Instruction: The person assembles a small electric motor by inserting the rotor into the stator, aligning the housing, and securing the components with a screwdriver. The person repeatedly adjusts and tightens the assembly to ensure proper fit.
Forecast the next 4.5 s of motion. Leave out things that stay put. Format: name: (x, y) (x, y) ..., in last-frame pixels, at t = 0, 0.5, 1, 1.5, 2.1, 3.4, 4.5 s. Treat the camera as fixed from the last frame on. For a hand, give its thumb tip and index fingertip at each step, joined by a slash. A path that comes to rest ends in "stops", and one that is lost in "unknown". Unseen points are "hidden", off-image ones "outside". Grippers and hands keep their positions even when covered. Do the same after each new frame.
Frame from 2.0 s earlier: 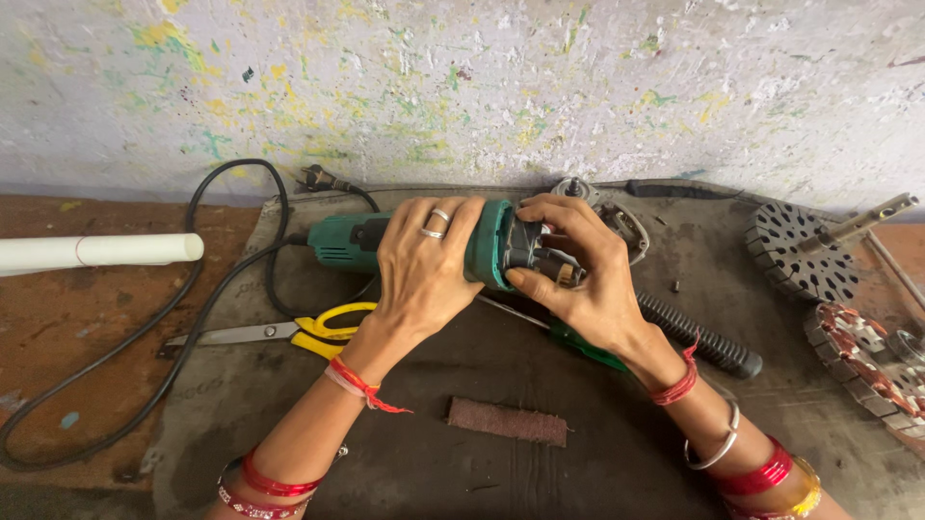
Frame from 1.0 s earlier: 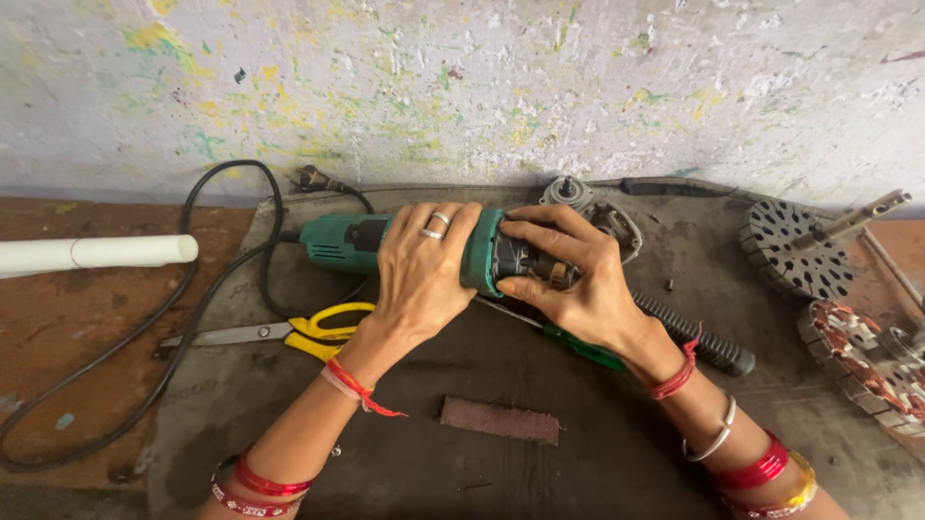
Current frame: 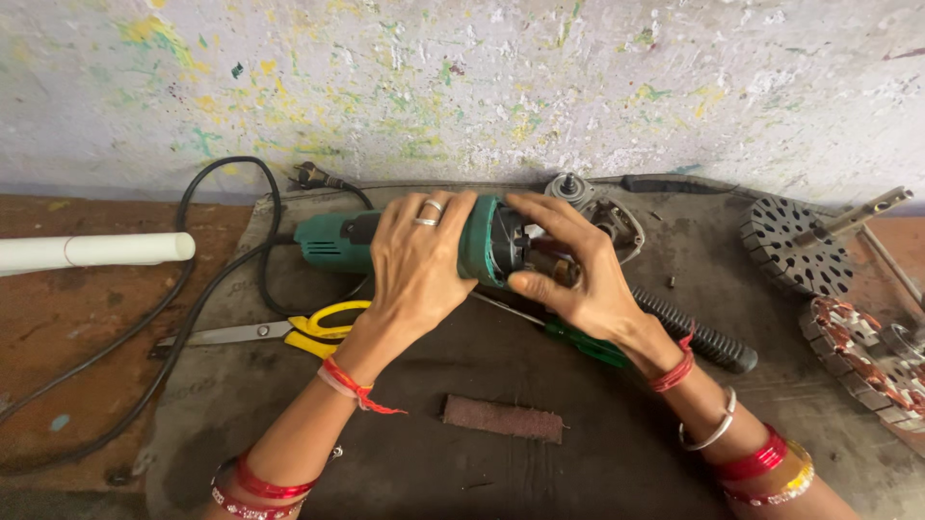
green corded motor housing: (396, 241) (408, 228) (415, 238) (417, 238) (416, 240) (415, 237) (416, 246)
black plastic baffle ring: (507, 240) (514, 232) (525, 237) (524, 244) (525, 248) (523, 240) (524, 251)
left hand: (475, 271)/(473, 196) (479, 271)/(477, 189) (488, 277)/(489, 198) (493, 280)/(494, 203) (492, 286)/(496, 205) (479, 289)/(482, 197) (475, 286)/(487, 210)
right hand: (512, 280)/(510, 202) (521, 244)/(526, 203) (528, 257)/(523, 201) (524, 262)/(514, 202) (524, 267)/(514, 206) (517, 290)/(520, 195) (517, 287)/(520, 201)

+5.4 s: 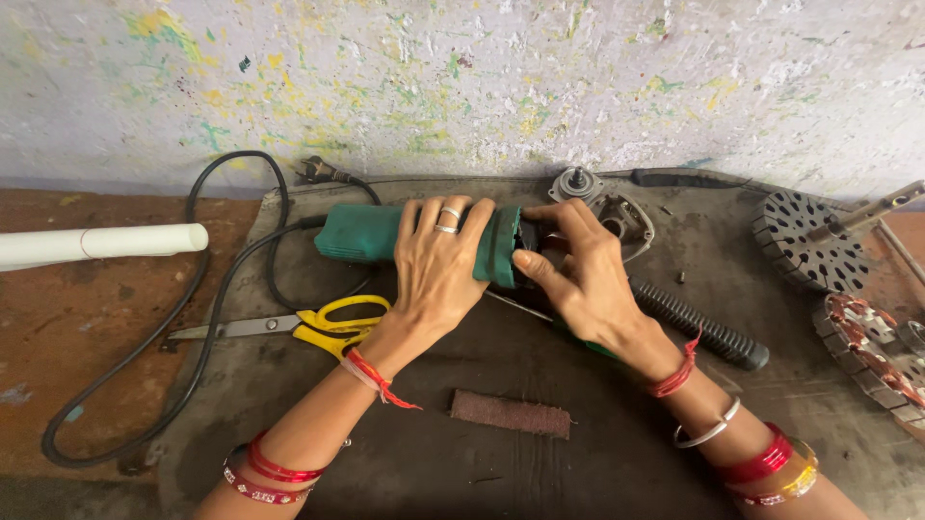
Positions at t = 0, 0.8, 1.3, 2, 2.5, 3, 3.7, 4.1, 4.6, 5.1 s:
green corded motor housing: (418, 240) (420, 245) (419, 246) (418, 236) (434, 244) (436, 242) (429, 246) (428, 233) (424, 221) (429, 232)
black plastic baffle ring: (526, 243) (533, 252) (529, 256) (518, 236) (532, 260) (530, 259) (534, 257) (526, 239) (492, 219) (520, 241)
left hand: (482, 268)/(488, 204) (489, 275)/(492, 207) (487, 276)/(494, 208) (474, 258)/(476, 197) (494, 259)/(492, 213) (493, 259)/(496, 211) (486, 270)/(501, 215) (488, 244)/(486, 195) (493, 211)/(448, 179) (495, 235)/(477, 192)
right hand: (517, 257)/(531, 216) (545, 231)/(529, 193) (530, 244)/(511, 208) (557, 219)/(533, 183) (534, 286)/(510, 210) (538, 259)/(516, 214) (524, 264)/(512, 215) (572, 218)/(533, 183) (566, 215)/(563, 191) (548, 231)/(536, 190)

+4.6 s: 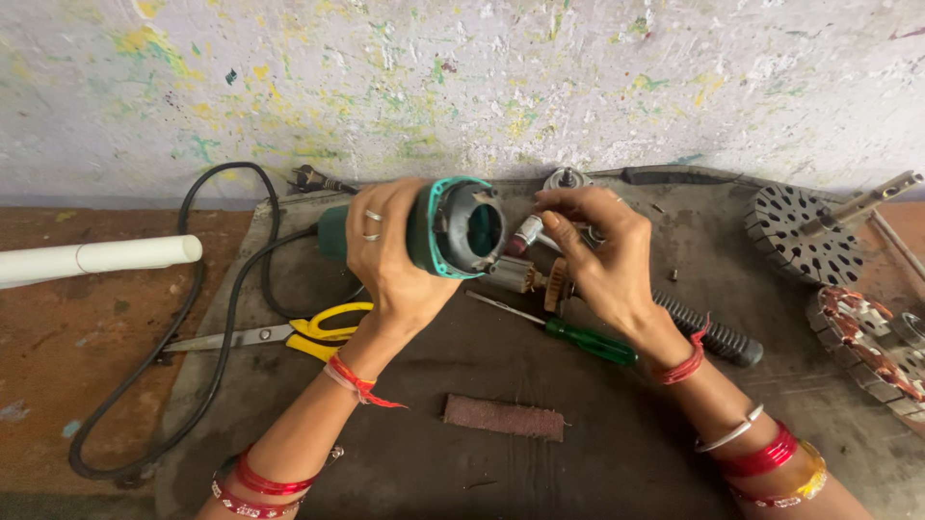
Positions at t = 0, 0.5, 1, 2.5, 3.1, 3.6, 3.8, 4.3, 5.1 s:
green corded motor housing: (405, 231) (412, 241) (419, 247) (414, 246) (410, 246) (411, 244) (408, 235) stops
black plastic baffle ring: (473, 227) (504, 247) (512, 258) (511, 256) (508, 254) (504, 248) (485, 234) (504, 252) (510, 251)
red-tipped mallet with black grip: (665, 303) (665, 303) (665, 303) (665, 303) (665, 303) (665, 303) (665, 303) (665, 303) (614, 271)
left hand: (474, 219)/(427, 189) (479, 242)/(457, 200) (477, 255)/(474, 210) (475, 269)/(481, 208) (471, 271)/(477, 210) (474, 255)/(468, 203) (478, 231)/(446, 191) (452, 261)/(469, 205) (466, 264)/(474, 206)
right hand: (550, 219)/(546, 195) (531, 236)/(519, 195) (526, 242)/(512, 215) (508, 274)/(494, 205) (506, 268)/(496, 212) (571, 198)/(566, 180) (570, 216)/(567, 184) (570, 220)/(567, 200) (625, 268)/(625, 238)

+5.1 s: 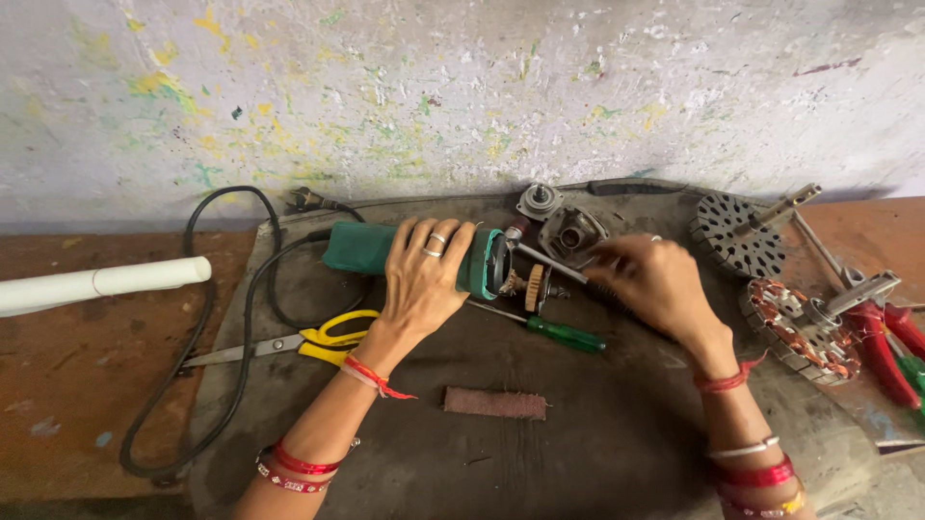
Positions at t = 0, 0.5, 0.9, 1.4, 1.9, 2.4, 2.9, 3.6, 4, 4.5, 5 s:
green corded motor housing: (410, 256) (399, 246) (398, 242) (396, 236) (391, 236) (389, 232) (389, 235) (384, 232) (378, 232) (385, 238) (392, 245)
black plastic baffle ring: (499, 263) (478, 242) (476, 237) (466, 220) (468, 230) (450, 218) (455, 224) (447, 220) (431, 218) (450, 229) (467, 240)
red-tipped mallet with black grip: (582, 277) (600, 264) (563, 277) (594, 264) (545, 267) (614, 258) (564, 254) (579, 281) (564, 291) (571, 265) (594, 273)
left hand: (461, 276)/(467, 227) (461, 247)/(443, 206) (460, 238)/(439, 199) (461, 230)/(424, 189) (455, 230)/(425, 188) (454, 222)/(415, 189) (450, 222)/(413, 193) (449, 223)/(412, 190) (438, 220)/(400, 187) (447, 227)/(415, 197) (458, 242)/(431, 204)
right hand: (593, 273)/(592, 249) (603, 278)/(612, 261) (592, 299)/(585, 273) (594, 285)/(585, 259) (572, 292)/(564, 264) (609, 282)/(600, 249) (579, 278)/(574, 251) (592, 300)/(586, 268) (579, 308)/(571, 282) (587, 283)/(585, 253) (595, 275)/(591, 248)

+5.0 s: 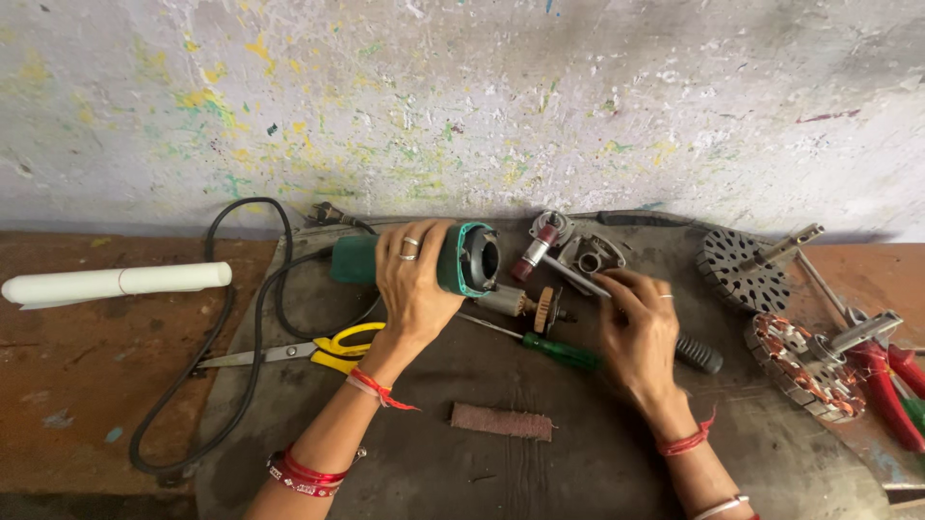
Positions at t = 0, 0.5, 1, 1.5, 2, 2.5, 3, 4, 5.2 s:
black plastic baffle ring: (481, 259) (483, 261) (484, 260) (503, 275) (503, 276) (502, 277) (498, 273) (499, 277) (502, 280)
red-tipped mallet with black grip: (603, 296) (626, 306) stops
small rotor with tan fan: (520, 303) (524, 303) (597, 291) (605, 278) (561, 287) (522, 281) (514, 261) (517, 279) (516, 281)
left hand: (473, 260)/(449, 222) (470, 261)/(452, 222) (473, 263)/(451, 224) (470, 288)/(476, 236) (470, 289)/(476, 237) (474, 289)/(475, 239) (468, 297)/(468, 237) (465, 298)/(471, 242) (466, 298)/(473, 245)
right hand: (603, 299)/(599, 272) (532, 331)/(547, 274) (613, 292)/(629, 250) (652, 276)/(656, 242) (584, 297)/(608, 251) (525, 307)/(551, 251) (520, 278)/(527, 230) (515, 315)/(518, 247) (519, 314)/(520, 249)

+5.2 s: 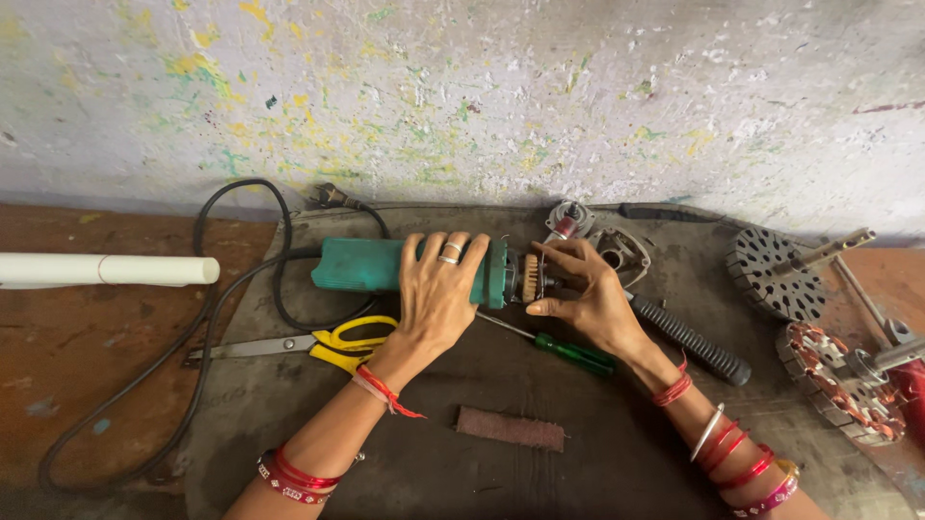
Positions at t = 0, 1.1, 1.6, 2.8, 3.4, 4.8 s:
black plastic baffle ring: (513, 276) (516, 282) (519, 280) (511, 252) (503, 247) (508, 257)
small rotor with tan fan: (529, 279) (532, 285) (535, 280) (528, 250) (522, 246) (528, 258)
left hand: (474, 293)/(484, 237) (466, 287)/(489, 241) (471, 292)/(490, 239) (485, 276)/(481, 217) (484, 268)/(471, 212) (481, 281)/(476, 221)
right hand: (530, 313)/(534, 243) (535, 307)/(532, 257) (530, 307)/(535, 248) (534, 281)/(548, 234) (668, 199)/(663, 201) (631, 286)/(630, 215)

